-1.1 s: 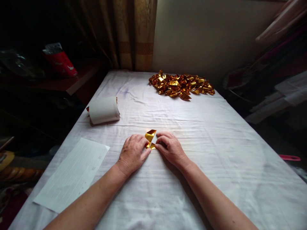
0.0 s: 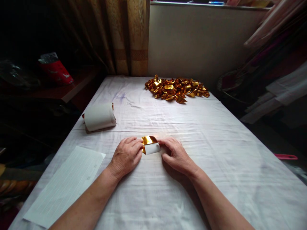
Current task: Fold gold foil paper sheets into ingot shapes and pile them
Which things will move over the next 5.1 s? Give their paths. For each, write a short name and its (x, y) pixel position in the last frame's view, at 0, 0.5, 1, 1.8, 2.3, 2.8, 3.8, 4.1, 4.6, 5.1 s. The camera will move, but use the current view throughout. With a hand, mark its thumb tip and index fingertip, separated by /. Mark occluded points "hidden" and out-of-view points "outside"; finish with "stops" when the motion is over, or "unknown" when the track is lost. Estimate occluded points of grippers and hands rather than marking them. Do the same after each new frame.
left hand: (140, 150)/(144, 148) (146, 155)/(143, 150) (144, 156)/(143, 150) (149, 152)/(145, 146) (150, 151)/(145, 148) stops
right hand: (167, 154)/(157, 144) (167, 150)/(159, 141) (161, 153)/(154, 144) (156, 150)/(155, 150) (155, 148)/(155, 150) (155, 148)/(155, 149) (155, 147)/(156, 148) (154, 147)/(156, 148) (153, 147)/(157, 147) (156, 145)/(154, 139)

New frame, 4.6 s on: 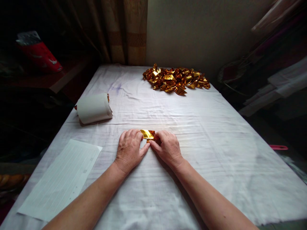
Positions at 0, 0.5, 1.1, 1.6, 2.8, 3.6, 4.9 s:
left hand: (148, 143)/(143, 141) (147, 143)/(143, 142) (134, 145)/(135, 132) (135, 145)/(137, 144) (138, 148)/(138, 142) (138, 146)/(138, 142) (137, 136)/(135, 138)
right hand: (151, 139)/(155, 140) (155, 137)/(153, 132) (149, 146)/(147, 139) (151, 141)/(149, 139) (143, 145)/(146, 140) (143, 143)/(147, 139) (150, 135)/(151, 138)

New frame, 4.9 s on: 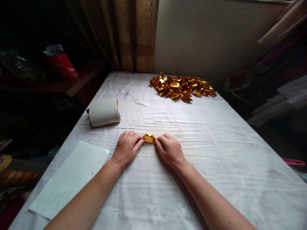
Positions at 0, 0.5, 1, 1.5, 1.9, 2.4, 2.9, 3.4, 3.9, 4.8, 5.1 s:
left hand: (143, 141)/(141, 142) (142, 139)/(142, 139) (142, 139)/(142, 139) (152, 149)/(155, 137) (142, 148)/(146, 138) (142, 148)/(146, 138) (152, 148)/(156, 136) (142, 145)/(146, 137) (144, 142)/(145, 138) (142, 137)/(142, 139) (142, 137)/(142, 139)
right hand: (156, 140)/(156, 144) (158, 139)/(156, 139) (146, 150)/(146, 136) (151, 150)/(153, 136) (151, 150)/(153, 136) (148, 149)/(150, 135) (151, 150)/(153, 136) (152, 151)/(153, 136) (149, 147)/(150, 134) (158, 140)/(154, 141) (157, 142)/(154, 144)

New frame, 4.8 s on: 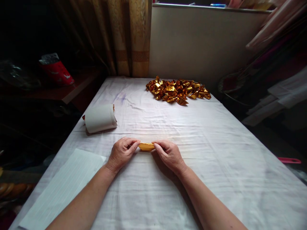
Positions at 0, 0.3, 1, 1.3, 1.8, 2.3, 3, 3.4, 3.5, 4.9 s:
gold foil paper ingot: (146, 147) (146, 145) (147, 142) (146, 142) (146, 144) (146, 144) (146, 143) (146, 144) (147, 144) (191, 112)
left hand: (138, 142)/(139, 144) (138, 142)/(139, 144) (139, 145)/(140, 142) (138, 145)/(138, 144) (138, 144)/(138, 145) (137, 144)/(138, 144) (138, 144)/(139, 145) (139, 143)/(139, 145) (140, 144)/(140, 145) (142, 131)/(140, 135)
right hand: (155, 144)/(151, 145) (155, 146)/(152, 148) (156, 145)/(152, 142) (156, 146)/(150, 143) (156, 143)/(152, 144) (154, 144)/(150, 145) (154, 144)/(150, 145) (156, 145)/(155, 146) (156, 144)/(155, 145) (199, 114)/(198, 114)

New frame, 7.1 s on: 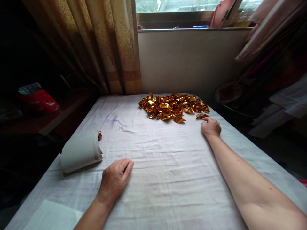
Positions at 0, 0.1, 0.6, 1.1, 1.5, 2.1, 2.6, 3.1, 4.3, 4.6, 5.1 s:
white-backed gold foil sheet: hidden hidden hidden hidden hidden (78, 150) (82, 155) (111, 163) (134, 165) (135, 165) (135, 169)
left hand: (132, 163)/(132, 166) (132, 163)/(132, 166) (132, 163)/(132, 167) (131, 163)/(131, 168) (131, 161)/(130, 169) (97, 157)/(79, 146) (88, 161)/(83, 150) (118, 172)/(119, 161) (135, 182)/(136, 168) (134, 184)/(136, 172) (138, 189)/(136, 178)
right hand: (204, 123)/(201, 119) (194, 123)/(191, 120) (162, 115)/(168, 105) (163, 116)/(169, 106) (165, 130)/(166, 122) (161, 152)/(157, 149) (160, 156)/(157, 154) (161, 159)/(157, 154) (148, 191)/(144, 184) (147, 185)/(144, 180) (146, 178)/(145, 175)

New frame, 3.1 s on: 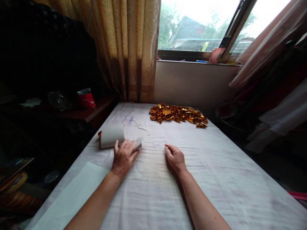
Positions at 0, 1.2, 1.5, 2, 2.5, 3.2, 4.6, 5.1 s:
white-backed gold foil sheet: (132, 144) (147, 150) (147, 150) (147, 153) (149, 155) (154, 166) (153, 165) (153, 168)
left hand: (137, 151)/(137, 144) (147, 162)/(148, 153) (146, 163)/(147, 156) (149, 167)/(147, 160) (148, 158)/(147, 158) (149, 162)/(149, 165) stops
right hand: (167, 149)/(164, 146) (156, 168)/(153, 163) (155, 164)/(153, 161) (155, 161)/(154, 159) (153, 165)/(152, 156) (159, 164)/(157, 167) (161, 161)/(160, 152) (161, 162)/(159, 165)

